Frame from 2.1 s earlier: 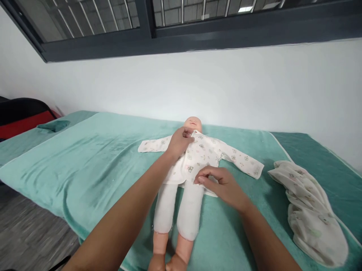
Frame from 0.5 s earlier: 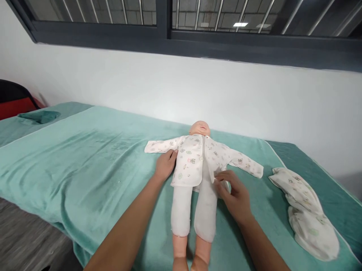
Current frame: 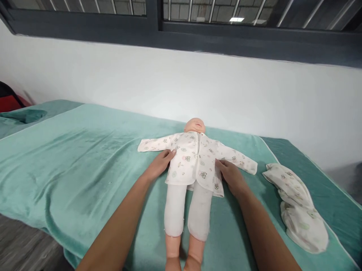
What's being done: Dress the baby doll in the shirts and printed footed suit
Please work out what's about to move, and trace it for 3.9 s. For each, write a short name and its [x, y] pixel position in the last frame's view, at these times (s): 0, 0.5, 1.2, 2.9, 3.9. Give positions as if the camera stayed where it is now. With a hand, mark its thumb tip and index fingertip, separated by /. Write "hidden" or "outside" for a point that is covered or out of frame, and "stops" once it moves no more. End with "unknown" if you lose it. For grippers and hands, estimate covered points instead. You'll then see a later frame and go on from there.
baby doll: [191, 178] [195, 165] [192, 173] stops
white printed baby shirt: [195, 158] [202, 149] [120, 195] stops
white printed baby pants: [296, 205] [296, 205] [296, 205] [204, 182] [150, 232]
left hand: [176, 149]/[176, 158] [185, 152]/[186, 143] [166, 150]/[167, 153] [189, 161]/[189, 148] unknown
right hand: [213, 159]/[213, 165] [217, 153]/[211, 151] [237, 159]/[236, 158] unknown

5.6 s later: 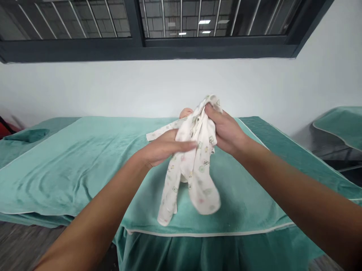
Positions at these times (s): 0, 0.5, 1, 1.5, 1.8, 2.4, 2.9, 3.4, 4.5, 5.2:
baby doll: [186, 114] [186, 114] [186, 114] [186, 114] [186, 114] [186, 114] [186, 114] [197, 143] [194, 139] [194, 139]
white printed baby pants: [193, 157] [191, 152] [190, 150] [189, 148] [190, 147] [197, 187] [196, 191] [198, 187] [186, 169] [188, 172]
left hand: [196, 139]/[200, 135] [194, 132]/[198, 129] [190, 119]/[199, 123] [184, 113]/[187, 132] [200, 129]/[198, 132] [207, 178]/[210, 177] [206, 176]/[209, 179] [208, 179]/[214, 175] [197, 155]/[193, 153] [194, 140]/[189, 142]

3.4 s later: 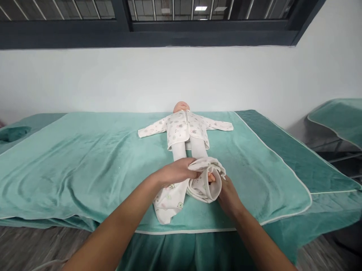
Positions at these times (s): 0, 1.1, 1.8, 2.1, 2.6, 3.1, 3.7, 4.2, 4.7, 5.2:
white printed baby pants: [191, 186] [178, 167] [180, 170] [185, 168] [186, 164] [181, 161] [190, 175] [190, 190] [185, 182] [183, 170]
left hand: [201, 177]/[208, 173] [190, 152]/[186, 150] [186, 136]/[182, 138] [190, 151]/[189, 146] [186, 146]/[188, 144] [178, 142]/[181, 142] [185, 158]/[187, 156] [182, 185]/[183, 180] [175, 175]/[177, 172] [168, 157]/[171, 164]
right hand: [211, 169]/[203, 170] [200, 154]/[200, 146] [181, 157]/[186, 157] [185, 146]/[184, 143] [182, 146]/[180, 146] [180, 152]/[177, 150] [182, 161]/[181, 161] [187, 171]/[190, 171] [182, 170]/[184, 169] [184, 169]/[185, 167]

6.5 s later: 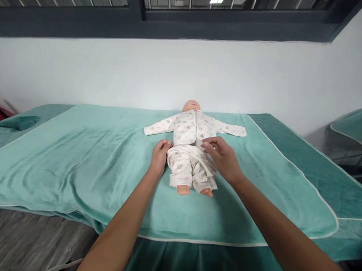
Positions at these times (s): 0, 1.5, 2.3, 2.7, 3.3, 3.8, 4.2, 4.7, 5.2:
left hand: [170, 140]/[171, 145] [144, 125]/[148, 129] [151, 144]/[148, 137] [171, 152]/[171, 154] [172, 155]/[172, 155] [172, 162]/[173, 162] [171, 171]/[171, 169] [170, 147]/[169, 147] [169, 140]/[168, 138]
right hand: [203, 144]/[203, 145] [245, 146]/[247, 147] [242, 150]/[241, 144] [218, 153]/[217, 156] [210, 165]/[209, 163] [209, 168]/[211, 169] [209, 156]/[210, 159] [211, 148]/[214, 152] [210, 140]/[213, 143]

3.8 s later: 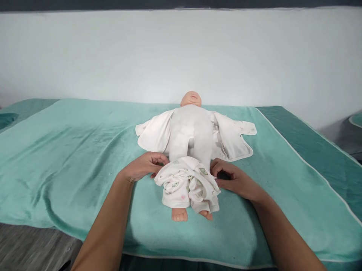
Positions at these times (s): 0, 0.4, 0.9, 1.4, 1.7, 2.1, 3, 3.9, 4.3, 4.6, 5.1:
white printed baby pants: [188, 184] [189, 183] [189, 177] [190, 172] [189, 171] [189, 172] [194, 171] [192, 165] [192, 166] [192, 163] [191, 166]
left hand: [167, 170]/[168, 169] [165, 182]/[166, 179] [165, 151]/[163, 151] [164, 143]/[162, 140] [171, 147]/[168, 141] [174, 160]/[179, 147] [167, 150]/[168, 147] [174, 124]/[170, 129] [177, 130]/[175, 130] unknown
right hand: [213, 180]/[216, 180] [213, 162]/[214, 166] [216, 153]/[219, 157] [215, 141]/[217, 145] [211, 145]/[211, 147] [202, 160]/[198, 155] [208, 144]/[206, 143] [209, 133]/[208, 134] [207, 134]/[209, 131] [207, 128]/[208, 128] [205, 130]/[210, 132]

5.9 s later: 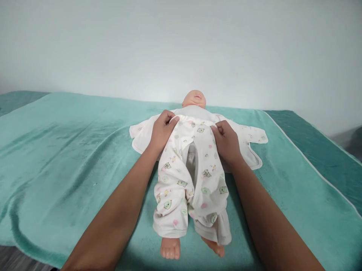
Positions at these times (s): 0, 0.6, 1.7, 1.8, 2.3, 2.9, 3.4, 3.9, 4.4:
left hand: [179, 118]/[176, 121] [186, 115]/[183, 119] [185, 118]/[192, 110] [182, 120]/[188, 110] [172, 135]/[173, 125] [173, 135]/[176, 129] [170, 146]/[177, 136] [177, 148]/[181, 140] [178, 147]/[183, 138]
right hand: [212, 126]/[214, 132] [206, 119]/[209, 128] [208, 122]/[200, 115] [210, 123]/[202, 116] [211, 138]/[211, 141] [212, 132]/[211, 136] [210, 142]/[205, 137] [205, 141]/[204, 142] [205, 137]/[203, 132]

